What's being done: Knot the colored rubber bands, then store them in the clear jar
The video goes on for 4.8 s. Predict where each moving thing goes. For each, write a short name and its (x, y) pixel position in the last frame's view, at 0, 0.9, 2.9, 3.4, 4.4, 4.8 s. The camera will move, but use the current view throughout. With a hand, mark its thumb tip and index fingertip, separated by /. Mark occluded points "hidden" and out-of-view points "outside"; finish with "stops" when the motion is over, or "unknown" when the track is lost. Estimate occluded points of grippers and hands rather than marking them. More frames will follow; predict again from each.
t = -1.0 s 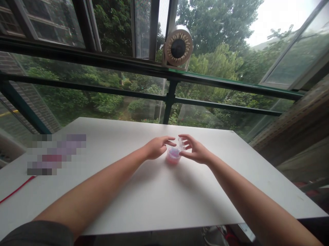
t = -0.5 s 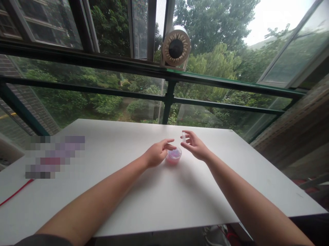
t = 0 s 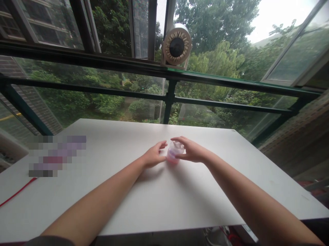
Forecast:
clear jar of colored rubber bands: (173, 156) (180, 178) (173, 166) (169, 158) (155, 152) (140, 148)
translucent jar lid: (177, 146) (189, 178) (177, 162) (172, 153) (159, 148) (142, 141)
left hand: (168, 157)/(169, 143) (186, 195)/(188, 170) (178, 174)/(177, 165) (175, 167)/(173, 153) (155, 159)/(164, 144) (132, 144)/(152, 141)
right hand: (178, 157)/(172, 140) (195, 192)/(179, 169) (183, 169)/(171, 159) (172, 163)/(174, 152) (165, 156)/(154, 141) (151, 148)/(135, 138)

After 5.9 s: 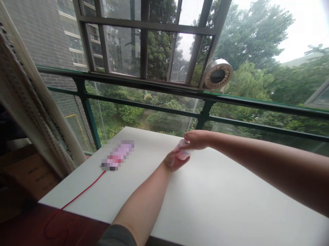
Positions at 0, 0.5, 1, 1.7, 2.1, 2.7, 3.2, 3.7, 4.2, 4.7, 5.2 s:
clear jar of colored rubber bands: (181, 152) (182, 153) (189, 157) (199, 163) (199, 163) (201, 165) (199, 163) (198, 161) stops
translucent jar lid: (184, 146) (184, 146) (193, 150) (202, 157) (201, 156) (204, 160) (201, 157) (200, 156) stops
left hand: (181, 150)/(185, 145) (177, 147)/(187, 148) (181, 149)/(196, 154) (199, 165)/(204, 155) (200, 166)/(203, 155) (201, 168)/(204, 157) (199, 166)/(203, 155) (199, 166)/(202, 154) (199, 165)/(201, 154) (196, 161)/(202, 154) (194, 158)/(200, 156)
right hand: (180, 152)/(188, 145) (189, 156)/(178, 143) (200, 160)/(185, 147) (210, 169)/(197, 152) (202, 166)/(199, 152) (210, 167)/(201, 155) (206, 166)/(195, 154) (203, 161)/(194, 145) (212, 165)/(196, 146) (212, 166)/(194, 145) (208, 166)/(198, 149)

